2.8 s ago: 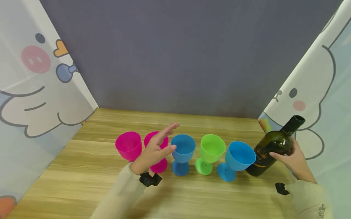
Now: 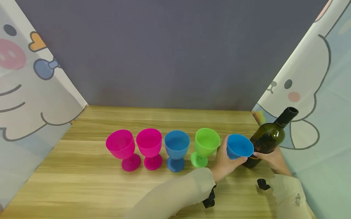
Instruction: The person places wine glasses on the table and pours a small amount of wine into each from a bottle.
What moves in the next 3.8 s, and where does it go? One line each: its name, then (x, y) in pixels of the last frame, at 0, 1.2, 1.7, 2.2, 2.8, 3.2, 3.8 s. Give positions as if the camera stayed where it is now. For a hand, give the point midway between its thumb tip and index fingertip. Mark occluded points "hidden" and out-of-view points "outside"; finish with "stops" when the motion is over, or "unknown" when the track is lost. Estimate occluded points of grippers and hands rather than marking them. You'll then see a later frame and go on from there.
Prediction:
dark green wine bottle: (267, 139) (269, 140) (276, 141) (289, 146) (296, 147) (301, 152) hidden
right hand: (259, 147) (267, 145) (279, 145) (290, 149) (305, 154) (309, 155) unknown

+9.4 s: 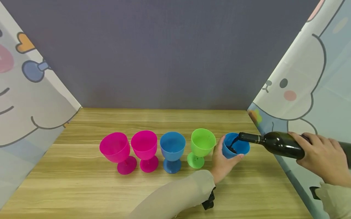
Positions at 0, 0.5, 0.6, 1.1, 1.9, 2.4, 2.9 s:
dark green wine bottle: (297, 147) (297, 147) (297, 146) (297, 147) (293, 150) (287, 148) hidden
right hand: (303, 149) (303, 149) (303, 149) (303, 148) (296, 149) (290, 149) unknown

